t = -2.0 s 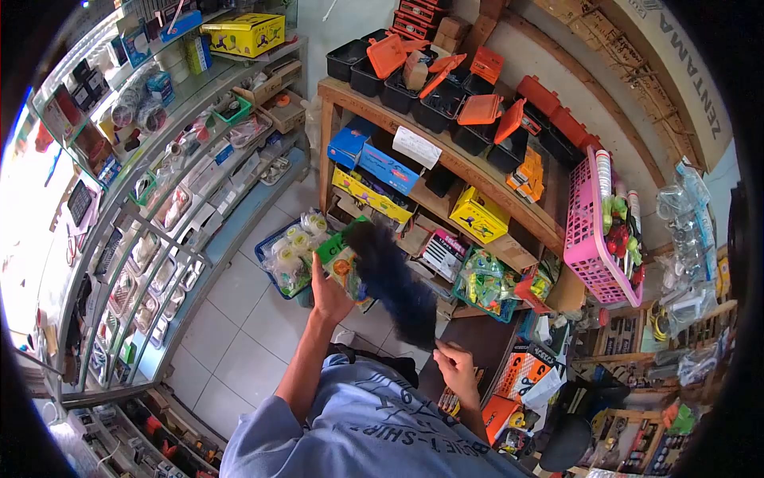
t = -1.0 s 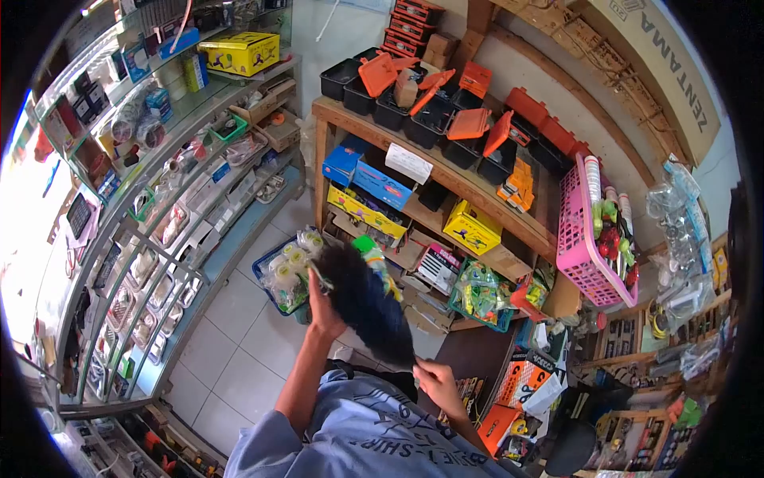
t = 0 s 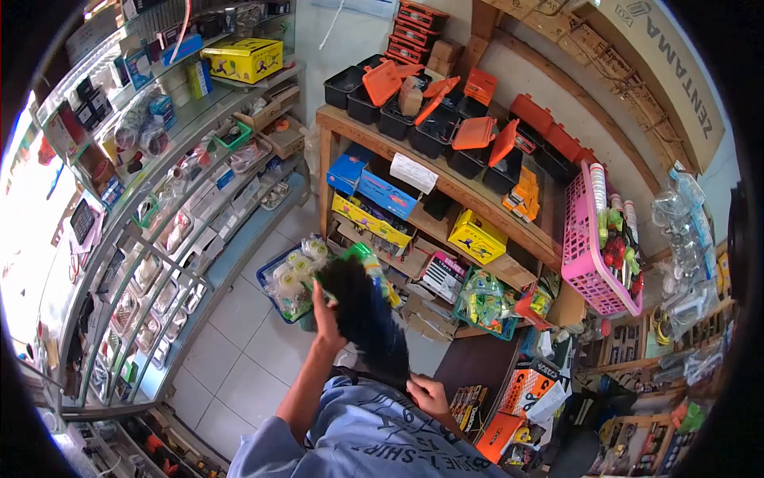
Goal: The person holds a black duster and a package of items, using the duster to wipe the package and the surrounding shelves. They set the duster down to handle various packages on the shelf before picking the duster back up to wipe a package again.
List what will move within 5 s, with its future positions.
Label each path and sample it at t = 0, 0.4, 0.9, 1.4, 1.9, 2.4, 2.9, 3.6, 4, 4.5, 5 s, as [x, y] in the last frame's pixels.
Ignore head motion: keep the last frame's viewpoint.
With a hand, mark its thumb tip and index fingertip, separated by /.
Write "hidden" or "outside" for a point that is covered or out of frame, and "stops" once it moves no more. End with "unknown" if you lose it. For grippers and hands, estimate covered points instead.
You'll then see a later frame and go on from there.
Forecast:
black feather duster: [370, 325] [367, 325] [379, 304] [382, 331] [387, 318] [386, 314] [388, 312] [379, 332] [383, 302] [375, 304] [417, 329]
bundle of green-topped plastic packages: [372, 281] [350, 266] [403, 299] [374, 373] [325, 310] [339, 301] [341, 306] [325, 267] [362, 277] [388, 272] [312, 260]
left hand: [314, 283]/[360, 276] [310, 275]/[353, 264] [360, 305]/[380, 304] [366, 361]/[376, 349] [323, 307]/[336, 298] [331, 296]/[347, 288] [336, 300]/[352, 292] [311, 269]/[325, 257] [361, 289]/[381, 284] [354, 284]/[378, 280] [282, 263]/[308, 247]
right hand: [408, 385]/[405, 375] [406, 383]/[402, 374] [428, 358]/[424, 353] [460, 358]/[455, 352] [444, 373]/[446, 385] [427, 379]/[426, 392] [428, 378]/[427, 392] [420, 390]/[420, 402] [413, 370]/[412, 383] [405, 371]/[406, 384] [430, 385]/[431, 397]

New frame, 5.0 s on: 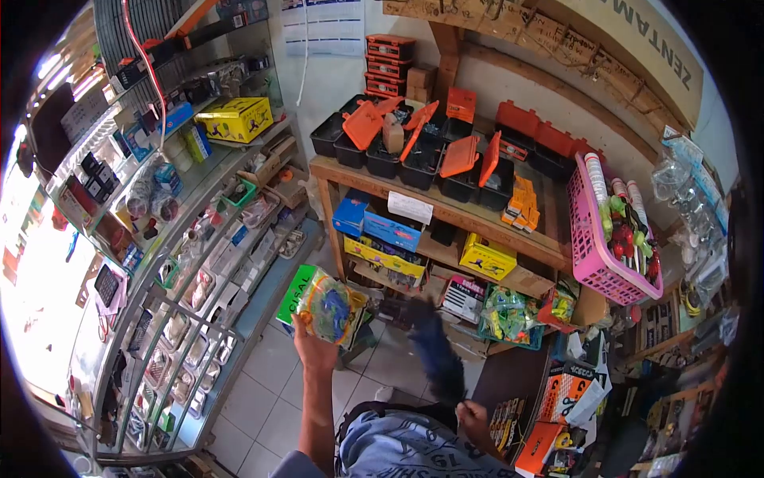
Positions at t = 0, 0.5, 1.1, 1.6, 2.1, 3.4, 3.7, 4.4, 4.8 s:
black feather duster: [438, 356] [475, 281] [335, 370] [402, 345] [385, 367] [416, 339] [411, 331] [417, 353] [424, 341]
bundle of green-topped plastic packages: [323, 307] [405, 333] [375, 332] [339, 311] [338, 310] [352, 328] [373, 351] [365, 348] [403, 384]
left hand: [296, 313]/[318, 295] [377, 332]/[402, 324] [358, 346]/[368, 337] [314, 319]/[343, 305] [316, 327]/[331, 309] [319, 330]/[353, 312] [341, 338]/[372, 328] [332, 335]/[368, 332] [361, 354]/[400, 361]
right hand: [457, 408]/[460, 419] [440, 353]/[445, 360] [405, 401]/[408, 398] [436, 401]/[443, 406] [443, 402]/[453, 409] [457, 393]/[456, 404] [452, 385]/[450, 399] [461, 401]/[463, 418] [467, 390]/[462, 407]

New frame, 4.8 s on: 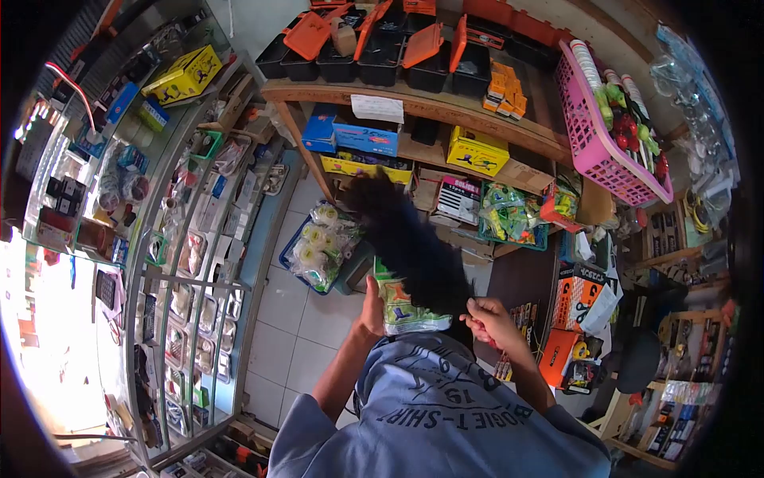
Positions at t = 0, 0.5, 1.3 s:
black feather duster: [418, 251] [413, 282] [394, 272]
bundle of green-topped plastic packages: [403, 302] [405, 325] [429, 320]
left hand: [353, 276]/[397, 276] [370, 282]/[404, 283] [400, 284]/[429, 294]
right hand: [472, 302]/[470, 321] [487, 308]/[488, 319] [461, 304]/[463, 316]

